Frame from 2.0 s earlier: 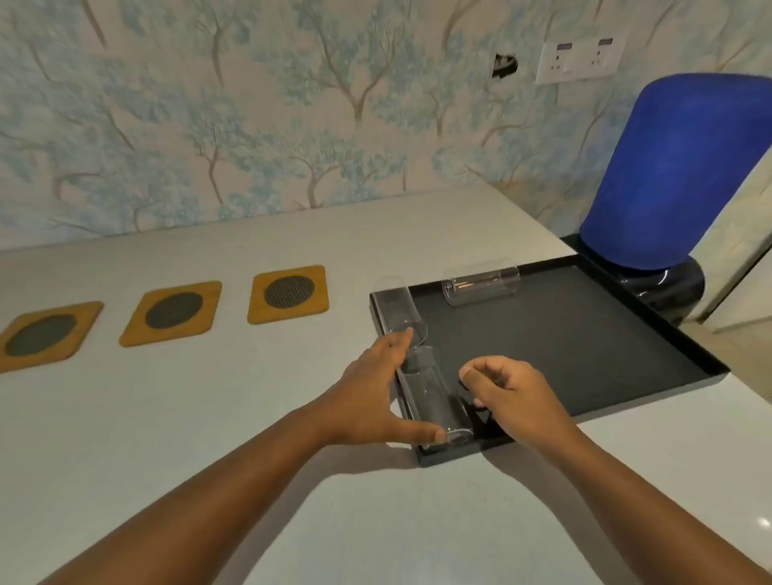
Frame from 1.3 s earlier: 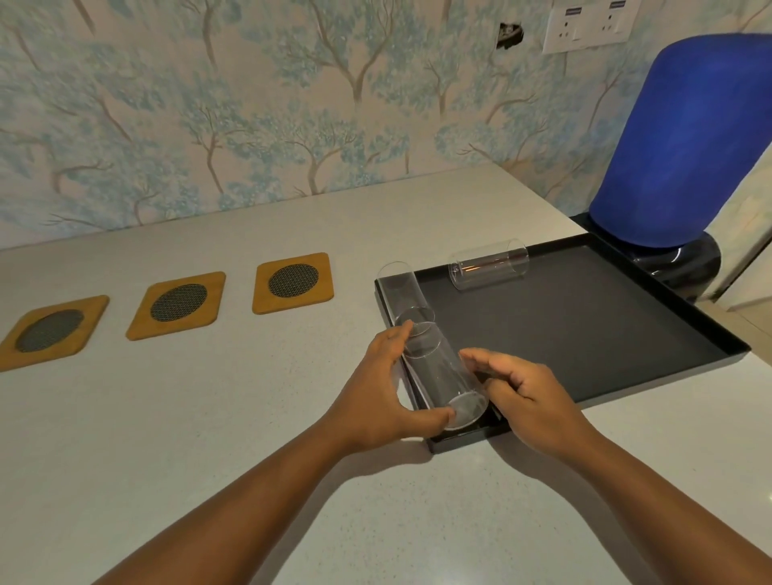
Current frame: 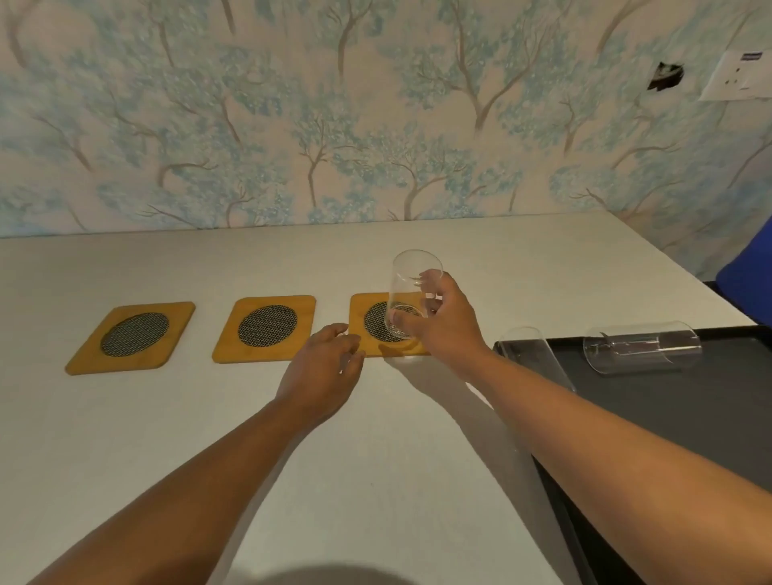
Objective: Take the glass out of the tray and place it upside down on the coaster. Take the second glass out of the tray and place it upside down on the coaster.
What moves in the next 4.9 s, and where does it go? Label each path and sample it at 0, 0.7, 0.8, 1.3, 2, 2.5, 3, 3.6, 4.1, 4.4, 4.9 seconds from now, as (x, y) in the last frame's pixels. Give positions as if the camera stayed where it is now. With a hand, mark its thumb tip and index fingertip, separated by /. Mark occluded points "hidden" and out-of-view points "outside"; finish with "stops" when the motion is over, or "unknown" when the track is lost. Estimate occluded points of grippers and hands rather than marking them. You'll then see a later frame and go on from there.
clear drinking glass: (414, 294) (393, 291) stops
clear drinking glass: (536, 359) (536, 359) (536, 359) (536, 359) (534, 371) (551, 363) (541, 344) (338, 337) (272, 296) (267, 294) (264, 296)
left hand: (359, 353)/(358, 343) (355, 346)/(354, 336) (356, 345)/(354, 336) (356, 353)/(355, 346) (500, 356)/(508, 326) (503, 352)/(512, 318) (480, 398)/(493, 367) (227, 398)/(230, 367) (207, 368)/(215, 357) stops
right hand: (390, 313)/(419, 274) (375, 308)/(406, 273) (373, 309)/(410, 272) (406, 316)/(458, 259) (525, 412)/(587, 376) (545, 403)/(577, 369) (522, 371)/(583, 312) (305, 356)/(350, 304) (238, 311)/(278, 273) stops

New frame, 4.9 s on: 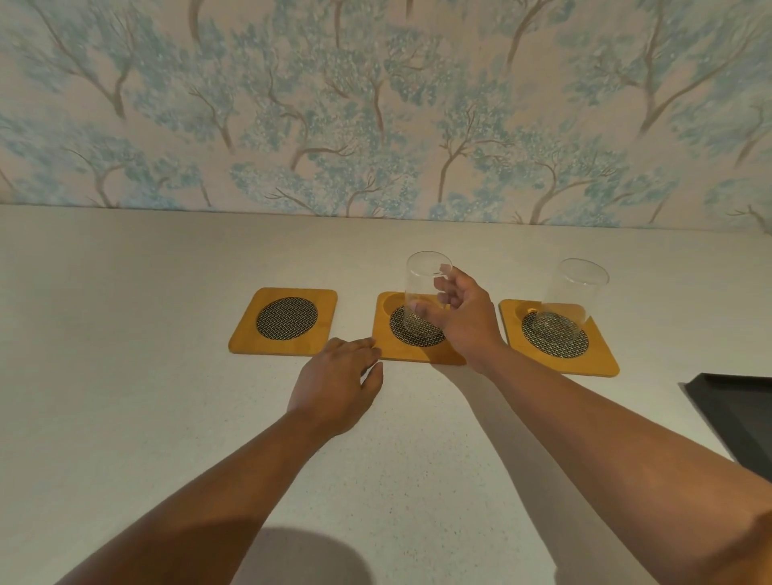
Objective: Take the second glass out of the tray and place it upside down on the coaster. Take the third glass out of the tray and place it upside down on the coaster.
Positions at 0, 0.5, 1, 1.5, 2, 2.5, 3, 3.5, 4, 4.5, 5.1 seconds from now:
clear drinking glass: outside outside outside outside outside outside outside (596, 366) (371, 333) (319, 284) (297, 286)
left hand: (379, 362)/(378, 350) (378, 362)/(377, 350) (376, 369)/(380, 353) (723, 478)/(706, 453) outside/(767, 405) outside/(764, 405) outside/(725, 393) (483, 423)/(471, 390) (255, 382)/(258, 354) (239, 358)/(242, 341) (239, 354)/(243, 339)
right hand: (411, 307)/(440, 269) (408, 304)/(439, 272) (442, 346)/(481, 300) outside outside outside outside (649, 422)/(637, 356) (360, 380)/(363, 317) (282, 315)/(315, 264) (264, 309)/(302, 268)

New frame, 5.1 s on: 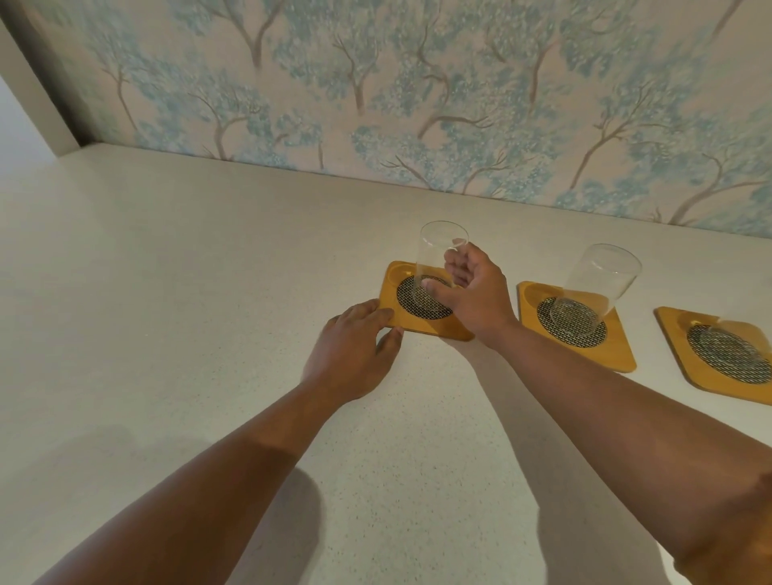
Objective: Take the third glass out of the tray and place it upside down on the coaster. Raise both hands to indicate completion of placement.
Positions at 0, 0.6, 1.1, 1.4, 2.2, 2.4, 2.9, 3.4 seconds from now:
left hand: (399, 329)/(392, 313) (400, 329)/(391, 314) (399, 328)/(391, 314) (399, 328)/(391, 313) (404, 330)/(391, 311) (403, 330)/(389, 309) (470, 318)/(458, 252) unknown
right hand: (422, 286)/(453, 246) (421, 303)/(460, 252) (420, 298)/(452, 259) (421, 299)/(450, 262) (421, 301)/(451, 264) (422, 302)/(465, 256) (505, 314)/(555, 244) unknown

